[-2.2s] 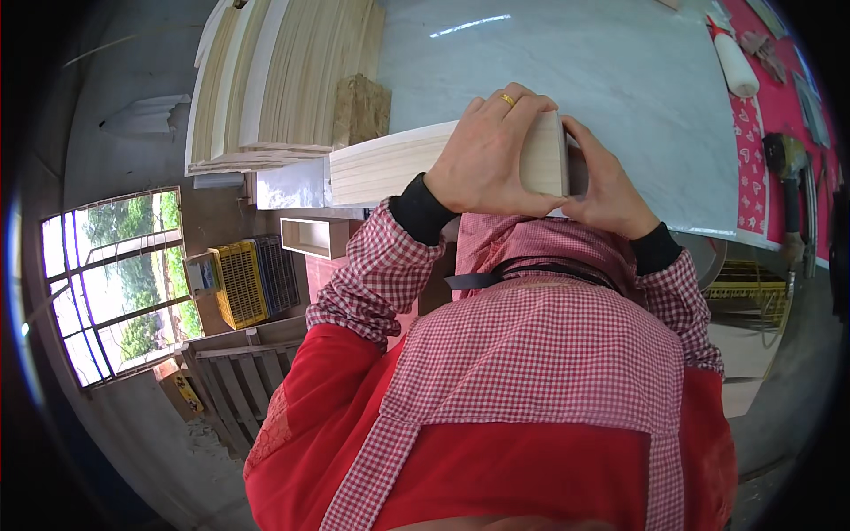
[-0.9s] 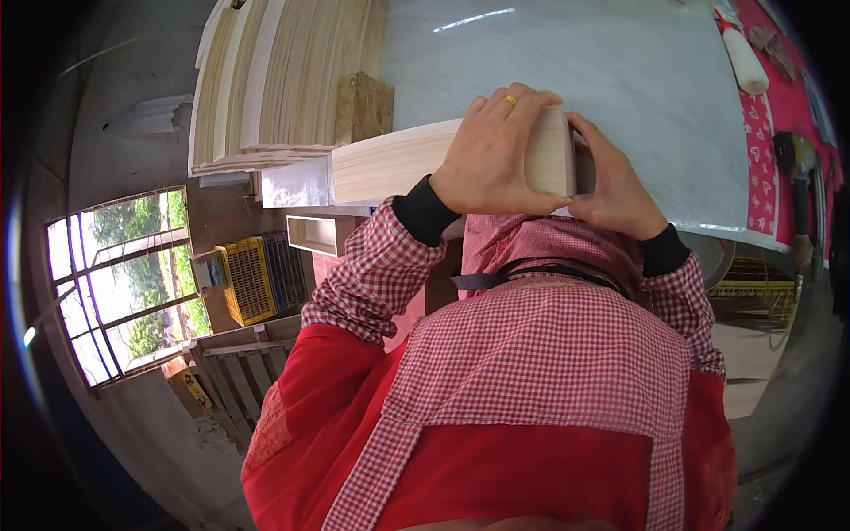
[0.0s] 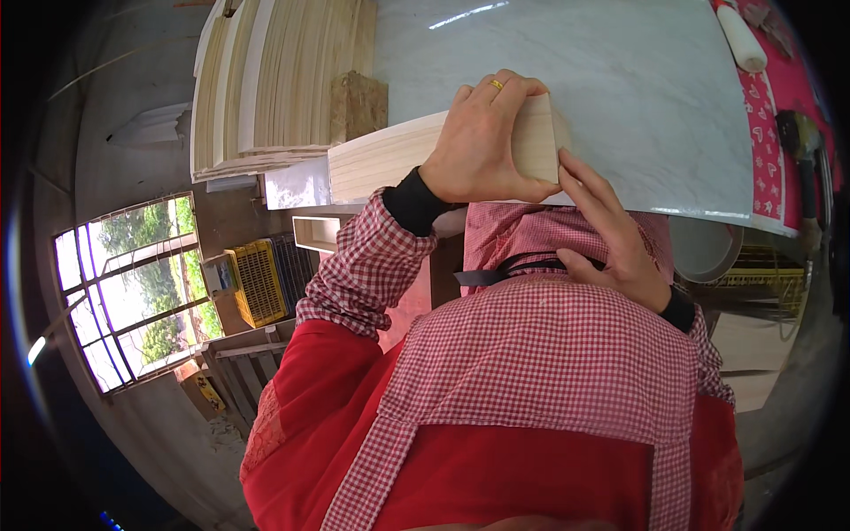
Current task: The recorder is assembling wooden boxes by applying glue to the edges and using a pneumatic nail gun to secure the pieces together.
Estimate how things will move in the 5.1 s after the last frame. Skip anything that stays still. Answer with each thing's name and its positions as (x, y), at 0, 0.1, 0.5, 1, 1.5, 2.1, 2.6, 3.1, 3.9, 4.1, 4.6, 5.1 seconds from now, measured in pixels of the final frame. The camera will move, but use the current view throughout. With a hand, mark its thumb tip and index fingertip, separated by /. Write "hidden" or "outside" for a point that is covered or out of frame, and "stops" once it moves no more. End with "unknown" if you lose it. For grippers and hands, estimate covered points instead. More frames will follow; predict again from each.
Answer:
long pale wooden board: (425, 153) (427, 153) (425, 153) (437, 128) (454, 118) (459, 120) (446, 144) (436, 155) (486, 54) (532, 112) (515, 142) (515, 142)
small square wooden end piece: (562, 137) (565, 138) (570, 153) (576, 171) (576, 171) (576, 171) hidden hidden hidden hidden hidden hidden
small square wooden end piece: hidden hidden outside outside outside outside outside outside outside outside outside (688, 85)
pneumatic nail gun: (801, 146) (801, 146) (803, 143) hidden (683, 146) (636, 156) (608, 118) (557, 142) (812, 173) (810, 165) (811, 176) (811, 176)
left hand: (548, 179)/(542, 92) (551, 178)/(543, 92) (557, 176)/(546, 89) (578, 161)/(568, 85) (588, 157)/(573, 77) (590, 161)/(572, 82) (591, 188)/(552, 110) (578, 205)/(539, 126) (433, 25)/(452, 22) (467, 120)/(484, 106) (496, 212)/(507, 210) (623, 187)/(606, 102)
right hand: (564, 251)/(561, 169) (567, 253)/(563, 176) (809, 169)/(821, 162) unknown

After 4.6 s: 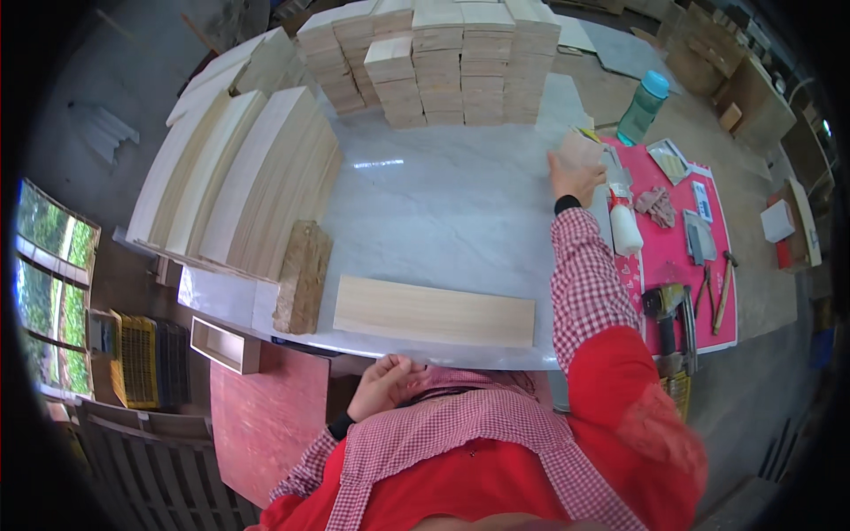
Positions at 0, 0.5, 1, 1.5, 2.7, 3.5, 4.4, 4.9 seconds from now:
long pale wooden board: (434, 313) (434, 313) (434, 313) (427, 314) hidden (446, 300) (447, 298) (423, 302)
small square wooden end piece: (579, 149) (564, 284) (568, 335) (561, 327) (530, 316) (530, 317) hidden hidden
left hand: (401, 360)/(410, 360) (509, 346)/(504, 288) (564, 369)/(557, 298) (518, 345)/(524, 289) unknown
right hand: (554, 158)/(604, 171) (547, 303)/(561, 244) (544, 351)/(553, 318) (546, 333)/(557, 311) (506, 324)/(535, 287) (507, 324)/(536, 288) (524, 364)/(539, 328) (503, 367)/(518, 337)

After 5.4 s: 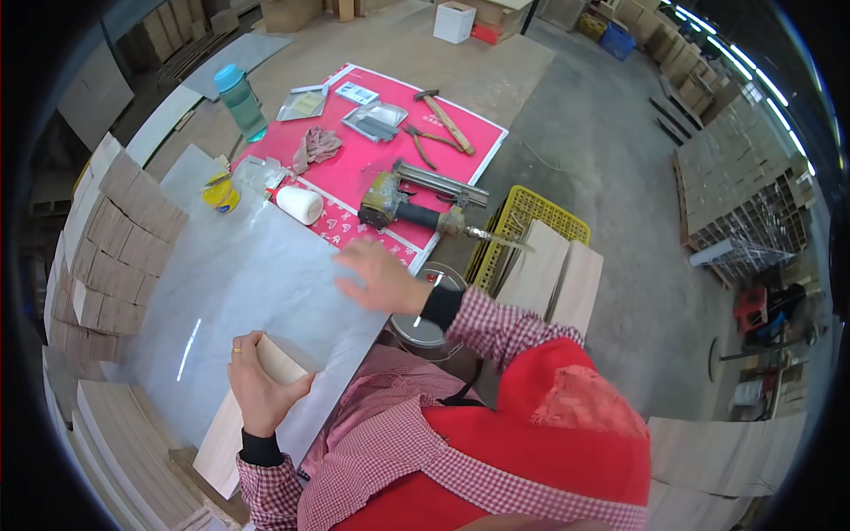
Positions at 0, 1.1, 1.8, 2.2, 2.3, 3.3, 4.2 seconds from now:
pneumatic nail gun: (389, 204) (389, 204) (382, 172) (331, 289) (326, 289) (312, 292) (292, 288)
left hand: (308, 372)/(264, 334) (316, 366)/(267, 328) (316, 350)/(271, 316) (312, 349)/(267, 316) (311, 350)/(267, 317) (314, 355)/(266, 326) (338, 366)/(285, 344)
right hand: (343, 281)/(340, 264) (364, 151)/(373, 133) (422, 201)/(419, 181) (371, 309)/(346, 277) (369, 310)/(341, 277) (352, 303)/(316, 281) (332, 304)/(306, 279)

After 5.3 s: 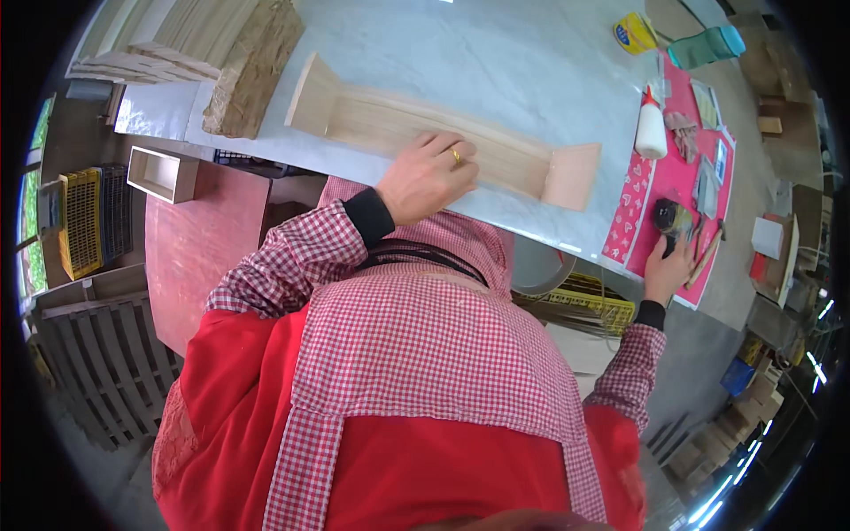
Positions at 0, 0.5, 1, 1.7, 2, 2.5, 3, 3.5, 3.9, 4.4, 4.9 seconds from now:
long pale wooden board: (432, 133) (424, 137) (400, 128) (410, 136) (412, 129) (430, 133) (421, 141) (404, 135) (407, 135) (411, 134) (387, 132)
small square wooden end piece: (313, 96) (308, 102) (270, 105) stops
small square wooden end piece: (571, 177) (562, 184) (551, 175) (530, 158) stops
white glue bottle with red nozzle: (651, 129) (660, 137) (472, 127) (399, 104) (407, 78) (416, 49) (622, 106) (634, 231) (630, 210) (636, 179) (653, 164)
left hand: (465, 187)/(472, 164) (480, 178)/(483, 116) (490, 177)/(482, 127) (496, 190)/(484, 155) (498, 183)/(496, 126) (499, 184)/(496, 122) (470, 181)/(472, 121) (434, 168)/(441, 109) unknown
right hand: (662, 240)/(685, 225) (653, 134)/(670, 141) (496, 129)/(529, 95) (398, 87)/(432, 72) (403, 55)/(438, 51) (412, 23)/(445, 30) (645, 127)/(634, 99) (655, 244)/(665, 213) (638, 211)/(661, 192) (640, 182)/(663, 169) (654, 185)/(668, 190)

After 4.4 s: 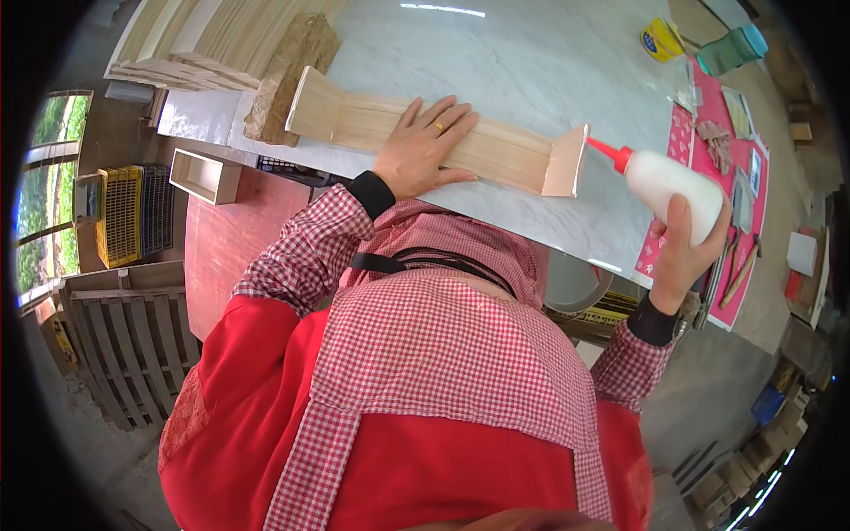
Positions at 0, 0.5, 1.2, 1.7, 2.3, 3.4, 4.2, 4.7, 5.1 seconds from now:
long pale wooden board: (445, 142) (422, 139) (318, 139) stops
small square wooden end piece: (566, 162) (566, 162) (566, 162) (566, 162) (566, 162) (566, 162) (525, 149) stops
white glue bottle with red nozzle: (671, 190) (692, 171) (692, 142) stops
long wooden board with striped grain: hidden hidden outside outside (466, 47) (439, 64) (375, 120) (391, 108) (392, 109)
left hand: (470, 175)/(472, 116) (459, 176)/(459, 116) outside/(180, 9) (218, 7)/(180, 5) (330, 66)/(305, 48) (572, 221)/(641, 173) (491, 184)/(521, 92) (500, 181)/(532, 101) (502, 183)/(531, 104)
right hand: (675, 192)/(701, 178) (694, 194)/(709, 199) (697, 155)/(708, 160) (700, 172)/(716, 169) (624, 108)/(630, 77) (620, 191)/(628, 157) (498, 191)/(531, 116) (495, 192)/(528, 116) unknown

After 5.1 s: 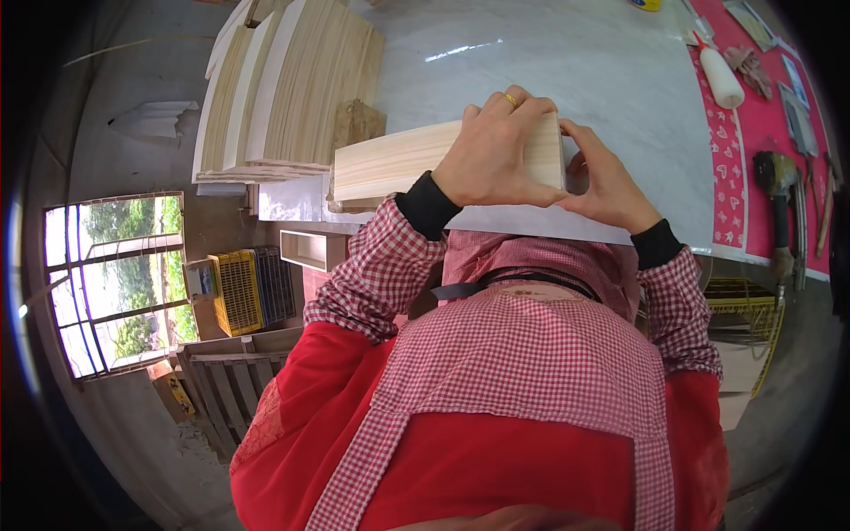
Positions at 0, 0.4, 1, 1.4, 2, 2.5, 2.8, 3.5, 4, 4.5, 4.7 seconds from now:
small square wooden end piece: (565, 156) (565, 155) (567, 154) (565, 155) (565, 159) (561, 162) (562, 162) hidden hidden (556, 191) (556, 191)
pneumatic nail gun: (776, 178) (776, 178) (776, 178) (776, 178) (776, 178) (776, 178) (776, 178) (776, 178) (776, 178) (775, 179) (793, 167)
long wooden board with striped grain: (436, 159) (435, 158) (437, 157) (439, 155) (437, 156) (434, 155) (435, 157) (430, 164) (444, 150) (445, 146) (451, 137)
left hand: (551, 193)/(548, 111) (552, 194)/(550, 110) (556, 194)/(548, 109) (556, 191)/(548, 108) (558, 189)/(549, 108) (551, 191)/(543, 109) (554, 194)/(544, 109) (545, 197)/(536, 114) (570, 190)/(563, 107) (575, 182)/(565, 106) (579, 185)/(573, 110)

